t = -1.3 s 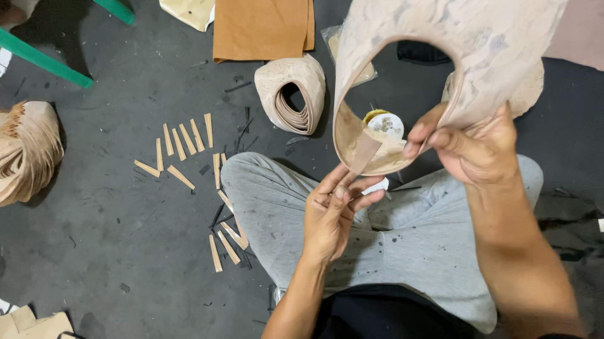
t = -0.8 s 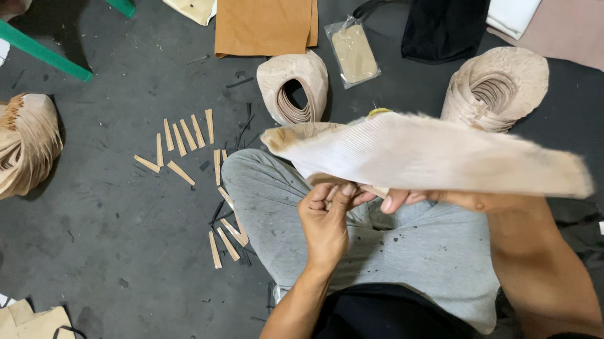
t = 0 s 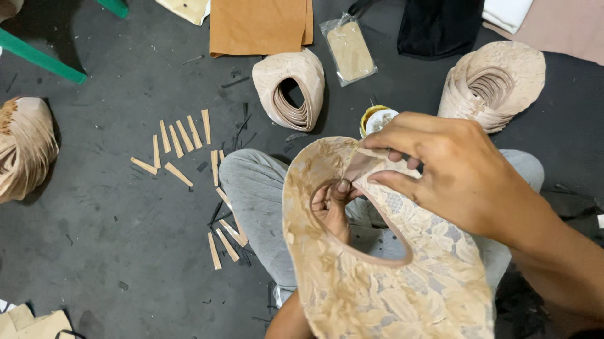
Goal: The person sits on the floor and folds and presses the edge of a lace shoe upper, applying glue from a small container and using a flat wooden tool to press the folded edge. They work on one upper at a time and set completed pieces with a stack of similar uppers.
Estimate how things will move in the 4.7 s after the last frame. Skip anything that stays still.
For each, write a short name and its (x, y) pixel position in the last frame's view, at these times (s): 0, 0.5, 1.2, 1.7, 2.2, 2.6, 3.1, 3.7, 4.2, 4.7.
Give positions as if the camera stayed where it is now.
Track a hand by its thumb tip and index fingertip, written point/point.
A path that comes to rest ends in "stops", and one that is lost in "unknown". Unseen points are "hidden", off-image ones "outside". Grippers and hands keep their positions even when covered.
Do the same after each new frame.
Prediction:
beige lace shoe upper: (387, 268) (394, 272) (399, 268) (398, 268) (393, 268) (398, 267) (409, 268) (413, 266) (419, 262) (426, 264)
flat tapered beige strip: (360, 165) (363, 185) (363, 171) (360, 169) (360, 167) (359, 172) (362, 176) hidden hidden hidden
left hand: (338, 182)/(346, 180) (342, 182)/(352, 178) (350, 179)/(358, 176) (352, 180)/(361, 178) (353, 179)/(353, 181) (354, 186)/(353, 179) (359, 184)/(363, 179) (365, 183)/(375, 181) (369, 181)/(370, 181) (366, 178)/(368, 179)
right hand: (373, 178)/(368, 143) (382, 206)/(380, 189) (377, 176)/(381, 167) (373, 173)/(381, 163) (370, 170)/(376, 160) (369, 176)/(377, 164) (373, 183)/(378, 172) (374, 186)/(376, 174) (377, 184)/(380, 171) (386, 169)/(376, 129)

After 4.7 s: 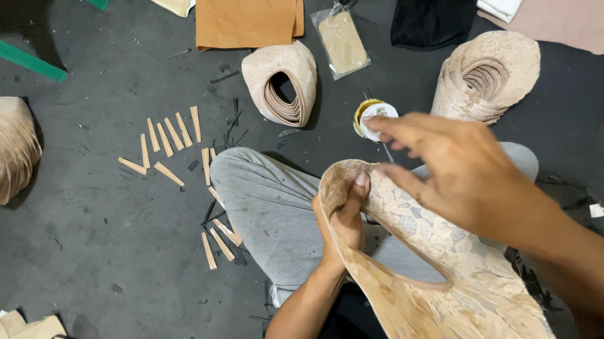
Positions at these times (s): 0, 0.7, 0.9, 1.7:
beige lace shoe upper: (425, 264) (430, 258) (371, 171) (371, 162)
left hand: (363, 177)/(364, 178) (346, 174)/(350, 160) (316, 177)/(335, 174) (362, 195)/(366, 187)
right hand: (384, 169)/(372, 128) (373, 177)/(355, 138) (393, 182)/(392, 152) (390, 191)/(394, 126)

